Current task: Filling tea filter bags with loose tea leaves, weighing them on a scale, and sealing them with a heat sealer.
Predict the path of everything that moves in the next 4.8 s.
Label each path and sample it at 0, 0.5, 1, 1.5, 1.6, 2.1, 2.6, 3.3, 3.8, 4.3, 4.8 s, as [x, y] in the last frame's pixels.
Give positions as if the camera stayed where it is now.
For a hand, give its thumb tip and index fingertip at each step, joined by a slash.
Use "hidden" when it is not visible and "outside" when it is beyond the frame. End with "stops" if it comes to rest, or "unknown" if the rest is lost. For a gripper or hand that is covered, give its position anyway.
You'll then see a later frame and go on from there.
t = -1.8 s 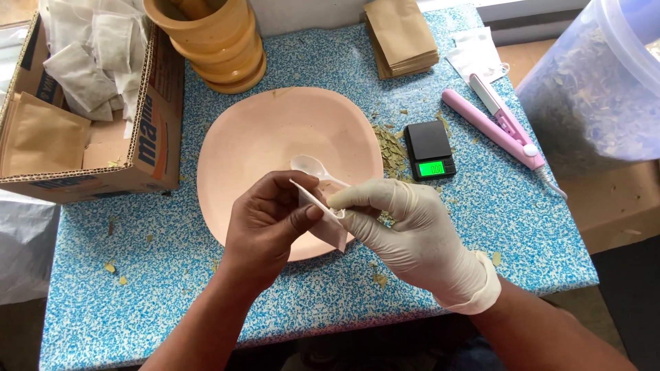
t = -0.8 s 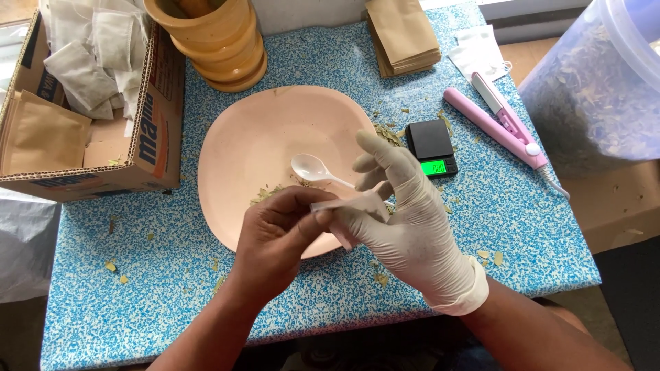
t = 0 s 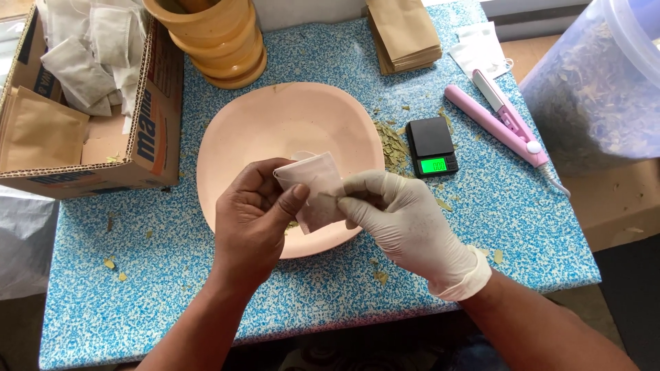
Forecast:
white tea filter bag with leaves: [312, 191] [312, 193] [325, 177] [434, 109] [435, 112] [433, 120] [431, 129] stops
left hand: [303, 190]/[296, 167] [312, 196]/[299, 169] [321, 204]/[305, 163] [320, 202]/[319, 175] [321, 202]/[321, 176] [320, 203]/[321, 180] [320, 203]/[321, 180] [317, 201]/[317, 177] [317, 201]/[316, 178] [320, 201]/[320, 180] [320, 203]/[321, 181]
right hand: [337, 209]/[329, 193] [335, 207]/[328, 189] [354, 193]/[351, 176] [449, 125]/[452, 112] [450, 127]/[453, 115] [448, 134]/[451, 125] [447, 139]/[454, 125] [469, 112]/[465, 119] stops

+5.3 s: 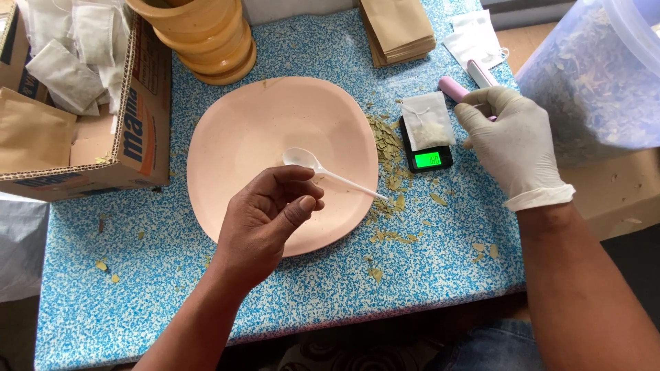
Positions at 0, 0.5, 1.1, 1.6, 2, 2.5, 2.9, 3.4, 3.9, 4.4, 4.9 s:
white tea filter bag with leaves: [427, 121] [425, 122] [428, 116] [306, 140] [272, 168] [217, 165] [229, 168] [272, 188] [276, 193] [273, 190] [280, 194]
white plastic spoon: [330, 174] [330, 174] [330, 174] [330, 174] [326, 172] [322, 169] [323, 142] [337, 175] [335, 179] [334, 158] [328, 181]
left hand: [312, 201]/[314, 179] [305, 198]/[306, 175] [293, 192]/[294, 167] [287, 180]/[274, 142] [256, 173]/[256, 154] [190, 159]/[194, 153] [205, 160]/[211, 168] [261, 179]/[264, 188] [280, 192]/[274, 188] [264, 186]/[263, 187] [276, 193]/[270, 189]
right hand: [459, 109]/[457, 109] [440, 116]/[450, 104] [445, 109]/[450, 82] [327, 152]/[332, 121] [292, 182]/[292, 156] [323, 180]/[334, 169] [319, 160]/[325, 147] [290, 193]/[294, 156] [289, 194]/[291, 157] [324, 182]/[329, 144] [326, 189]/[344, 178]

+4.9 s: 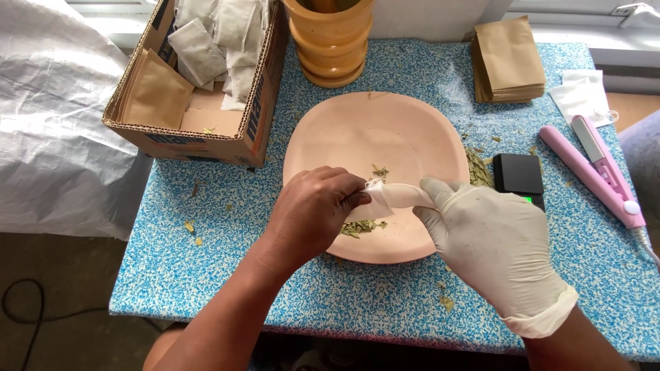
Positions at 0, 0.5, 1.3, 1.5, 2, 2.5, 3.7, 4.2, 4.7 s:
white tea filter bag with leaves: [371, 200] [374, 205] [369, 179] [374, 173] [379, 176] stops
white plastic spoon: [415, 198] [413, 206] [451, 176] [462, 169] [448, 175] [437, 175] [438, 172] [433, 175] [430, 176]
left hand: [368, 198]/[361, 193] [372, 192]/[371, 179] [356, 200]/[357, 149] [356, 188]/[343, 150] [357, 182]/[353, 156] [359, 180]/[357, 153] [358, 183]/[358, 145] stops
right hand: [417, 205]/[435, 199] [412, 221]/[419, 178] [462, 172]/[448, 162] [493, 164]/[466, 158] [483, 167]/[455, 163] [481, 161]/[451, 165] [485, 159]/[454, 162] [479, 162]/[446, 166] [479, 162]/[447, 165]

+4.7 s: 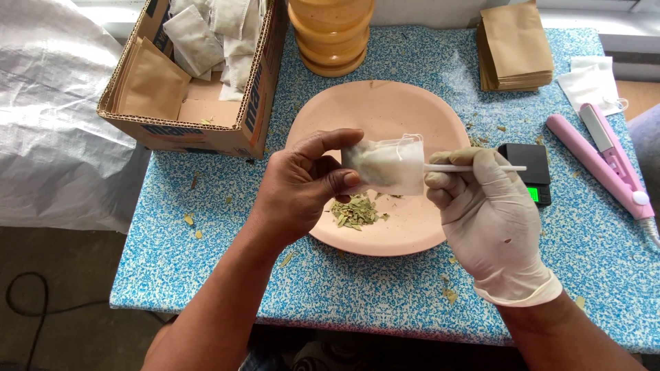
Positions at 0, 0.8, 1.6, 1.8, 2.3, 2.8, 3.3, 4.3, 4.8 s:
white tea filter bag with leaves: [384, 167] [363, 153] [364, 168] [361, 167] [354, 164] [350, 164] [345, 159] [356, 169] [353, 166]
white plastic spoon: [433, 168] [462, 155] [431, 168] [432, 168] [425, 170] [420, 175] [430, 171] [418, 176] [420, 176]
left hand: [359, 176]/[359, 138] [341, 165]/[339, 126] [353, 173]/[353, 132] [354, 172]/[354, 134] [346, 161]/[342, 128] [341, 156]/[339, 126] [334, 152]/[330, 123] [350, 164]/[345, 130] [347, 162]/[342, 128]
right hand: [483, 153]/[450, 157] [514, 143]/[487, 146] [481, 153]/[455, 158] [483, 152]/[459, 159] [473, 156]/[449, 161] [468, 157]/[446, 163] [482, 153]/[456, 160] [470, 160]/[445, 166] [469, 160]/[444, 166]

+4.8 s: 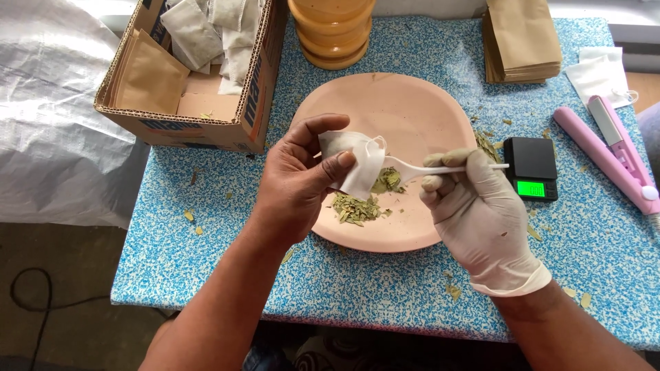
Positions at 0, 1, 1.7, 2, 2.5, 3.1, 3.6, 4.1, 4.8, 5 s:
white tea filter bag with leaves: [355, 162] [346, 157] [342, 154] [348, 158] [343, 158] [346, 166] [351, 170] [346, 166] [336, 146] [331, 141]
white plastic spoon: [423, 171] [430, 167] [423, 171] [430, 167] [428, 168] [437, 169] [432, 171] [438, 169] [445, 166] [422, 178]
left hand: [348, 158]/[343, 123] [339, 149]/[333, 119] [336, 145]/[333, 118] [342, 151]/[336, 122] [336, 147]/[332, 124] [339, 154]/[337, 146] [343, 156]/[340, 150] [335, 153]/[335, 145] [315, 143]/[312, 135] [308, 137]/[305, 127]
right hand: [474, 155]/[448, 161] [480, 152]/[457, 159] [472, 155]/[447, 160] [479, 152]/[455, 157] [476, 152]/[451, 157] [488, 149]/[455, 161] [485, 150]/[456, 161] [490, 149]/[458, 160] [491, 146]/[461, 158] [460, 156]/[432, 165]

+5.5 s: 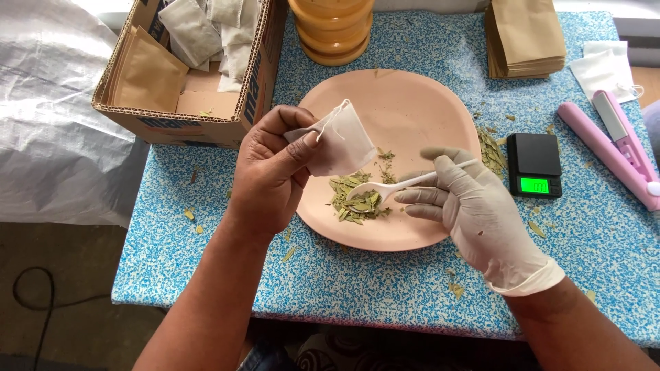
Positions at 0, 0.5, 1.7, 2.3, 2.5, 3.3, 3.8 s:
white tea filter bag with leaves: [336, 141] [341, 143] [409, 171] [426, 188] [418, 190] [401, 186] [394, 182]
white plastic spoon: [408, 183] [421, 183] [382, 200] stops
left hand: [315, 137]/[312, 127] [320, 137]/[316, 129] [384, 171]/[383, 164] [416, 198]/[413, 177] [418, 196]/[416, 190] [391, 187]/[402, 171] [391, 182]/[390, 168]
right hand: [440, 156]/[423, 154] [465, 161]/[450, 162] [440, 185]/[436, 175] [448, 183]/[446, 180] [431, 191]/[433, 186] [522, 144]/[522, 124] [555, 155]/[539, 132]

